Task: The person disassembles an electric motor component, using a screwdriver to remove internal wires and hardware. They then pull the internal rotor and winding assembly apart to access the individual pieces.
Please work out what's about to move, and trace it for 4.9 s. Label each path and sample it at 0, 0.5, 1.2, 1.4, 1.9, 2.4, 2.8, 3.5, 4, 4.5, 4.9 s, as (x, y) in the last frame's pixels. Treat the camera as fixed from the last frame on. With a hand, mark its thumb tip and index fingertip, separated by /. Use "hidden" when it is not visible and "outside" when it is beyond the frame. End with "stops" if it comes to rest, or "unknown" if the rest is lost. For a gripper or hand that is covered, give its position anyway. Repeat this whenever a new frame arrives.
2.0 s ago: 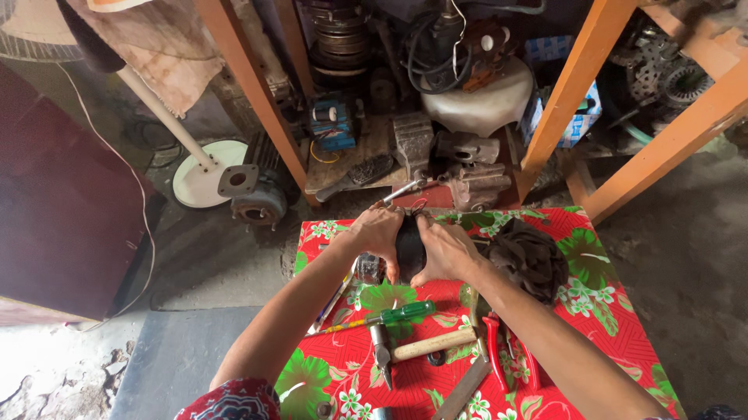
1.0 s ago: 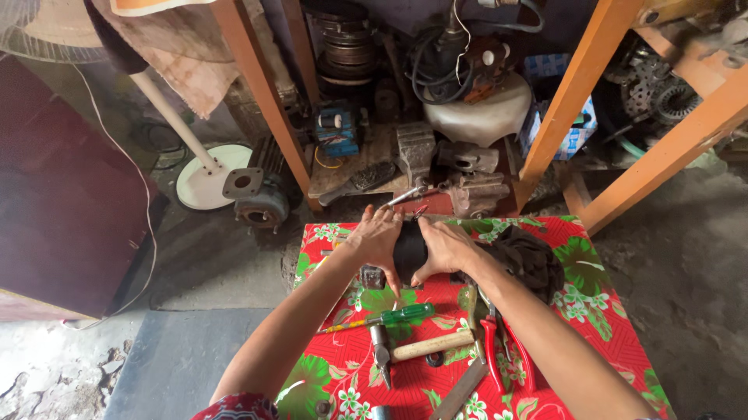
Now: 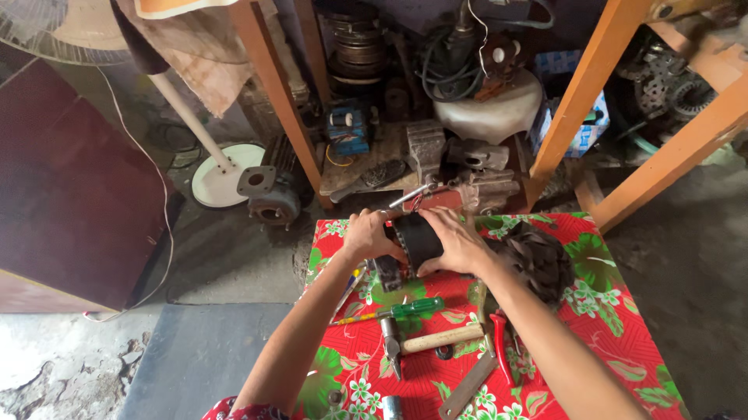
long thin metal bolt: hidden hidden (444, 222) (451, 232) (462, 274) (469, 295) (474, 313) stops
left hand: (403, 263)/(400, 215) (409, 264)/(398, 218) (417, 278)/(398, 221) (418, 278)/(402, 223) (418, 279)/(402, 224) (418, 278)/(402, 223) (419, 273)/(400, 220) (410, 256)/(393, 217) (404, 265)/(376, 217) (409, 281)/(380, 221) (421, 273)/(388, 223)
right hand: (420, 277)/(423, 208) (449, 247)/(425, 210) (456, 222)/(454, 218) (466, 233)/(463, 228) (474, 277)/(468, 271) (496, 274)/(487, 271) (448, 272)/(459, 264) (409, 229)/(410, 216) (412, 228)/(412, 213) (415, 232)/(414, 213) (418, 237)/(414, 215)

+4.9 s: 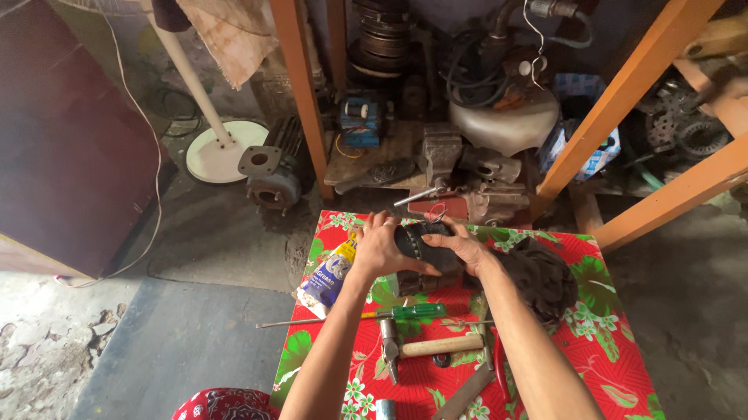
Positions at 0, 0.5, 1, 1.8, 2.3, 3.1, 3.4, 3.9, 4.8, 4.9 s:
left hand: (427, 276)/(398, 222) (431, 284)/(400, 238) (428, 288)/(404, 245) (427, 288)/(406, 239) (429, 288)/(405, 242) (434, 261)/(395, 238) (434, 258)/(394, 241) (394, 245)/(393, 240) (408, 282)/(395, 243) (409, 282)/(395, 242)
right hand: (428, 240)/(423, 217) (437, 264)/(426, 217) (437, 266)/(425, 223) (437, 264)/(424, 227) (438, 265)/(426, 223) (425, 283)/(450, 227) (398, 287)/(448, 227) (442, 288)/(446, 219) (457, 273)/(450, 224) (463, 272)/(460, 227)

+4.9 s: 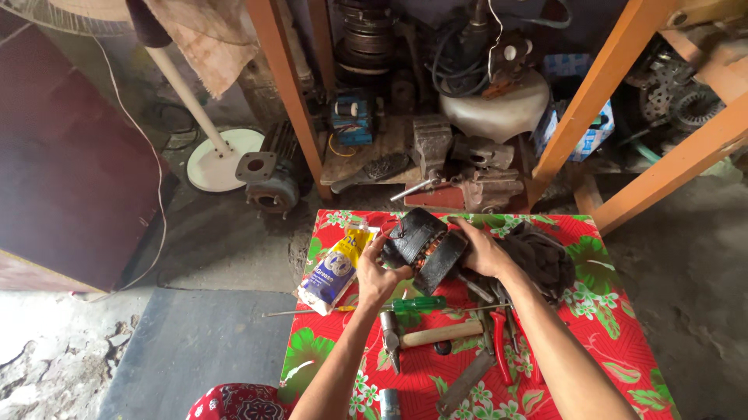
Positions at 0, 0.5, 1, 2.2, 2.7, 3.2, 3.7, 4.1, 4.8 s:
long thin metal bolt: (484, 307) (484, 307) (484, 307) (484, 307) (456, 308) (450, 305) (429, 231) (395, 218) (381, 235)
left hand: (409, 271)/(393, 232) (412, 266)/(391, 231) (417, 257)/(396, 220) (408, 234)/(400, 231) (401, 227)/(394, 228) (400, 225)/(393, 225) (405, 243)/(398, 240) (403, 254)/(384, 229) (387, 248)/(389, 243)
right hand: (464, 259)/(458, 215) (457, 220)/(452, 202) (401, 240)/(413, 217) (431, 235)/(432, 222) (473, 302)/(469, 304) (459, 302)/(457, 304) (431, 242)/(430, 236) (395, 228)/(398, 223) (418, 249)/(447, 202)

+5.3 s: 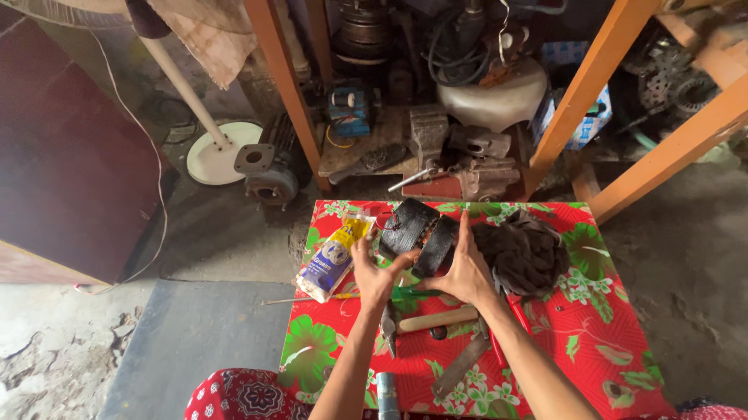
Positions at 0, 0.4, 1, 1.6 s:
black cylindrical electric motor: (420, 238) (420, 236) (432, 232) (436, 234)
long thin metal bolt: (370, 231) (381, 222) (395, 208) (396, 205)
left hand: (411, 254)/(373, 236) (407, 249)/(386, 231) (409, 241)/(382, 213) (409, 232)/(384, 201)
right hand: (417, 289)/(472, 211) (420, 285)/(464, 207) (419, 277)/(463, 206) (460, 249)/(452, 222)

